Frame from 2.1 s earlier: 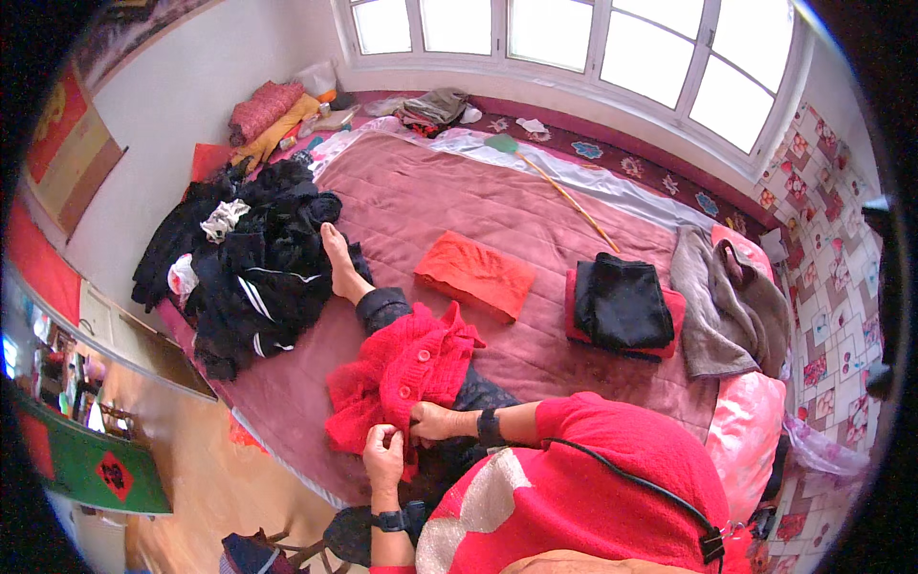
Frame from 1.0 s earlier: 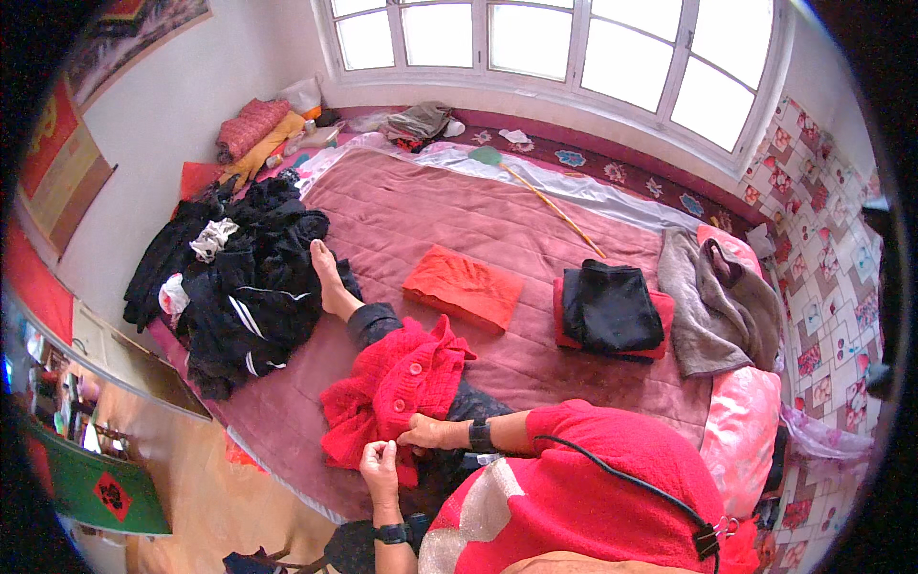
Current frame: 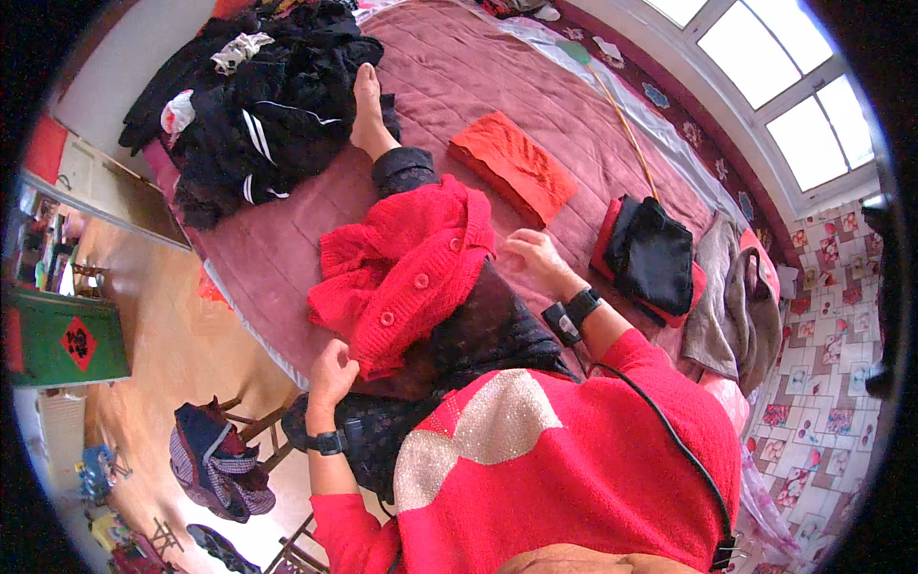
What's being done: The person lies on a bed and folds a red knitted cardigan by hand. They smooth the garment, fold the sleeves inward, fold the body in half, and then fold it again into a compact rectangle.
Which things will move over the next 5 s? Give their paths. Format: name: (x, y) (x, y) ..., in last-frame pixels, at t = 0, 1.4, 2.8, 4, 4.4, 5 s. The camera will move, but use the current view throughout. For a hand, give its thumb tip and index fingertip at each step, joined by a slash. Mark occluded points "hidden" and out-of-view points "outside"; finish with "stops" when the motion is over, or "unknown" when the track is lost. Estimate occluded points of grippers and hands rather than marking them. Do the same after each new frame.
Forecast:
red knitted cardigan: (404, 270) (375, 292) (368, 315) (268, 324) (304, 258) (334, 256)
left hand: (354, 358)/(347, 351) (306, 339)/(305, 327) (326, 350)/(320, 340) (108, 439)/(103, 430) (148, 268)/(145, 267) (401, 369)/(385, 338)
right hand: (501, 257)/(500, 252) (442, 300)/(427, 290) (375, 304)/(367, 290) outside (323, 70)/(329, 53) (436, 334)/(410, 310)

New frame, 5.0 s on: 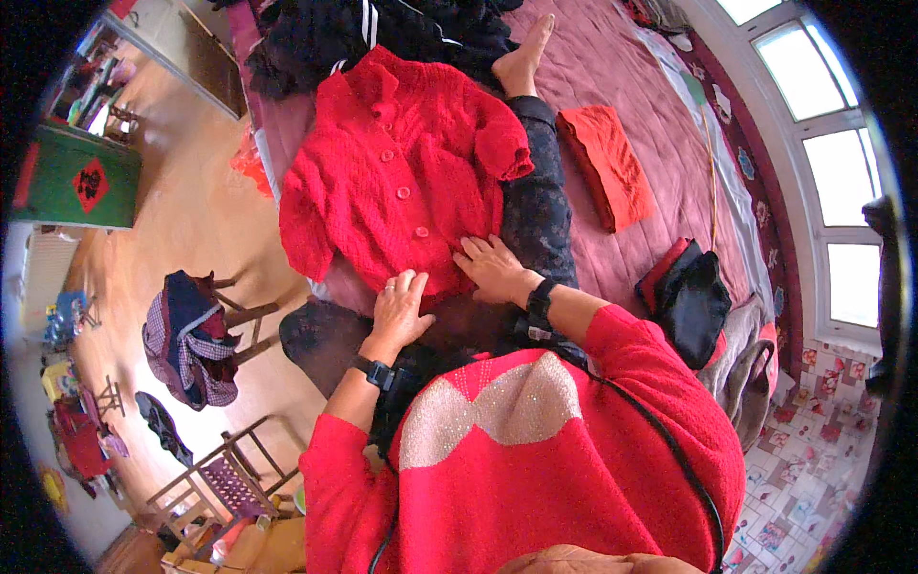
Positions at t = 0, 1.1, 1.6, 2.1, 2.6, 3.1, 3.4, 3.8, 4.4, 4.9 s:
left hand: (427, 311)/(425, 275) (363, 283)/(355, 270) (322, 253)/(319, 271) (302, 247)/(296, 246) (273, 224)/(266, 218) (191, 200)/(193, 193) (214, 250)/(216, 242) (244, 240)/(257, 249) (219, 228)/(224, 227) (255, 230)/(244, 226)
right hand: (475, 290)/(459, 256) (489, 275)/(474, 264) (469, 262)/(472, 258) (464, 261)/(466, 261) stops

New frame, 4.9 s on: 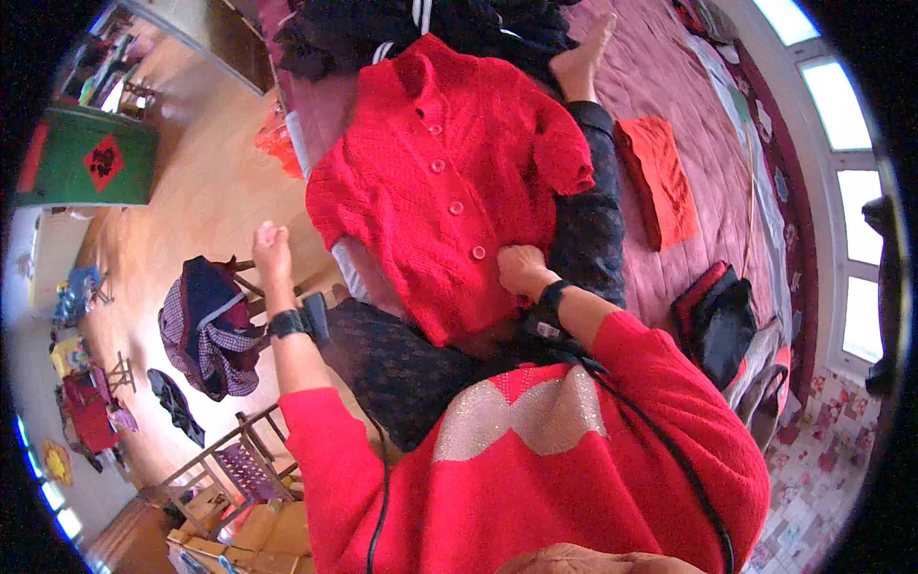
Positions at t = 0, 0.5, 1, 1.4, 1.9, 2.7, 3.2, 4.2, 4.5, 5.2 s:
left hand: (286, 223)/(273, 217) (379, 242)/(382, 250) (376, 245)/(382, 248) (373, 248)/(379, 259) (383, 250)/(385, 257) (409, 261)/(401, 246) (414, 265)/(408, 252) (413, 262)/(408, 249) stops
right hand: (505, 270)/(507, 269) (507, 256)/(508, 251) (482, 248)/(490, 236) (501, 239)/(509, 233) (496, 264)/(492, 249) (456, 141)/(460, 143) (418, 81)/(418, 72) (417, 136)/(425, 128) (430, 132)/(433, 128) (440, 137)/(450, 126)

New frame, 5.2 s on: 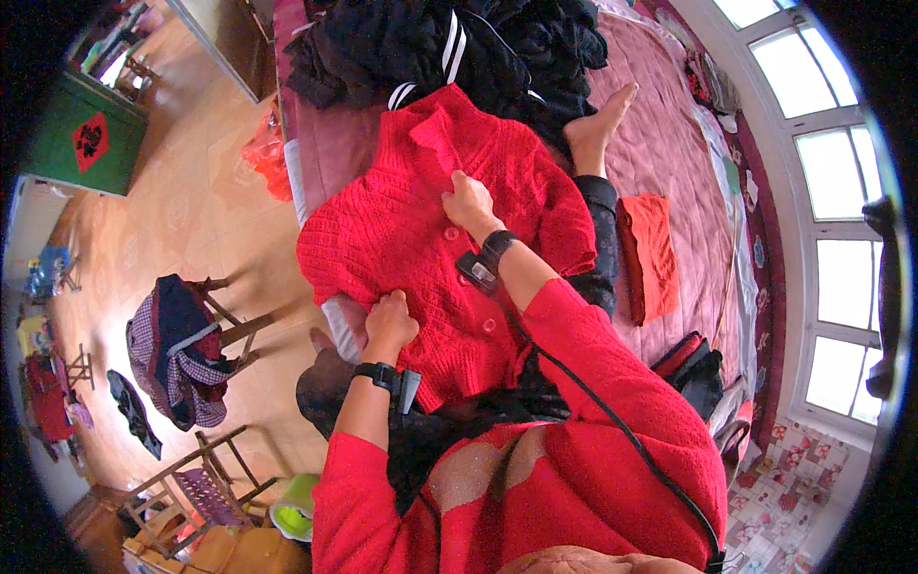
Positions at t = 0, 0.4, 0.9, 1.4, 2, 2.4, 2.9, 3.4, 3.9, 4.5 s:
red knitted cardigan: (439, 250) (439, 251) (441, 248) (441, 250) (440, 250) (437, 251) (436, 247) (439, 258) (452, 271) (444, 274)
left hand: (402, 316)/(398, 301) (403, 317)/(397, 301) (402, 316)/(397, 300) (403, 318)/(396, 302) (401, 318)/(394, 305) (398, 317)/(390, 302) (397, 319)/(387, 303) (401, 315)/(390, 302) (431, 234)/(419, 229) (433, 235)/(425, 231)
right hand: (445, 194)/(456, 183) (435, 197)/(442, 190) (442, 183)/(453, 180) (445, 182)/(443, 184) (431, 191)/(441, 188) (425, 195)/(430, 187) (426, 196)/(432, 194) (437, 204)/(435, 204) (431, 234)/(427, 231) (442, 237)/(438, 227)

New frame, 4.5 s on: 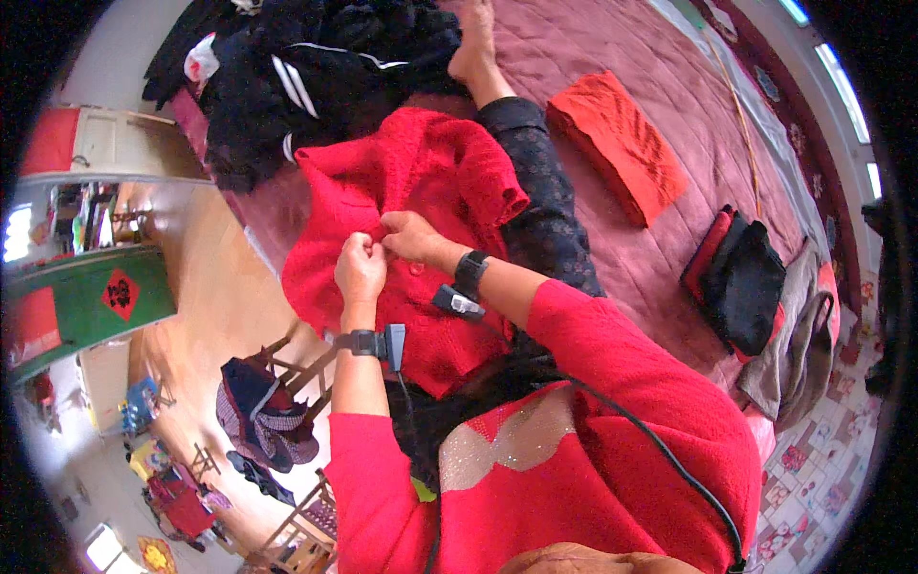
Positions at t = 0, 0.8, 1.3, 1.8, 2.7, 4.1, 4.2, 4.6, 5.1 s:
red knitted cardigan: (404, 270) (404, 267) (408, 259) (405, 263) (398, 244) (408, 266) (407, 263) (409, 259) (413, 257)
left hand: (376, 243)/(367, 244) (378, 239)/(377, 236) (376, 242)/(374, 234) (361, 228)/(364, 224) (284, 267)/(276, 265) (414, 359)/(380, 345) (410, 360)/(378, 347) (413, 362)/(401, 354) (418, 375)/(409, 365)
right hand: (387, 239)/(381, 232) (388, 234)/(382, 230) (388, 233)/(386, 232) (381, 229)/(386, 225) (448, 109)/(450, 101) (520, 258)/(523, 229) (514, 265)/(521, 238) (537, 239)/(539, 226) (553, 278)/(556, 274)

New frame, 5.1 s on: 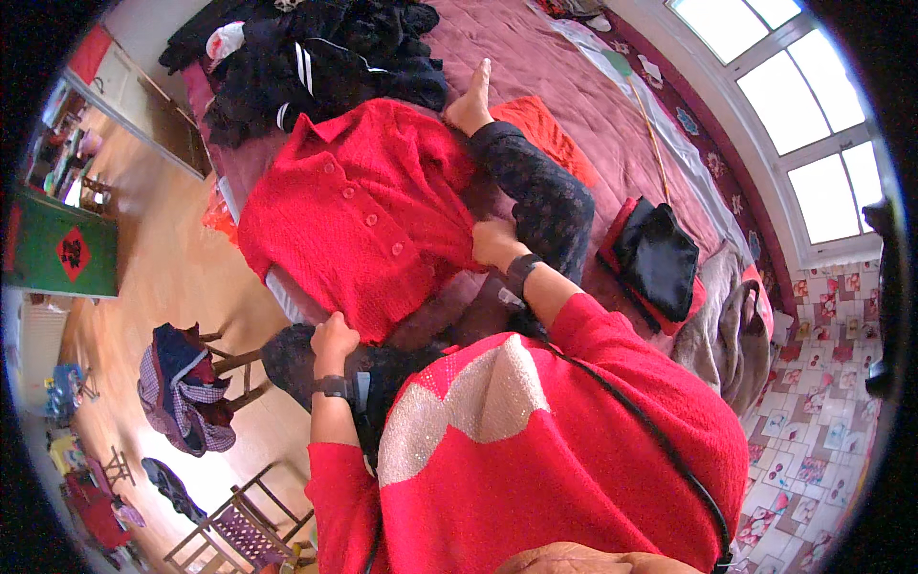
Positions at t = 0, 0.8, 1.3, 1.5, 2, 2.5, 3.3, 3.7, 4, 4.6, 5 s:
folded orange garment: (545, 133) (545, 133) (544, 140) (554, 129) (595, 113) (565, 119) stops
left hand: (348, 331)/(340, 324) (352, 332)/(338, 327) (355, 329)/(340, 328) (355, 329)/(340, 327) (355, 326)/(340, 323) (356, 332)/(341, 332) (371, 346)/(353, 342) (368, 342)/(355, 335) (372, 334)/(355, 324) (374, 335)/(353, 323) (365, 319)/(356, 320)
right hand: (479, 247)/(482, 246) (576, 193)/(578, 197) (554, 172)/(548, 172) (573, 145)/(565, 142) (608, 106)/(613, 94) (588, 160)/(590, 161) (548, 333)/(556, 331) (544, 305)/(547, 304) (552, 315)/(552, 310) (556, 311)/(555, 312) (499, 195)/(505, 192)

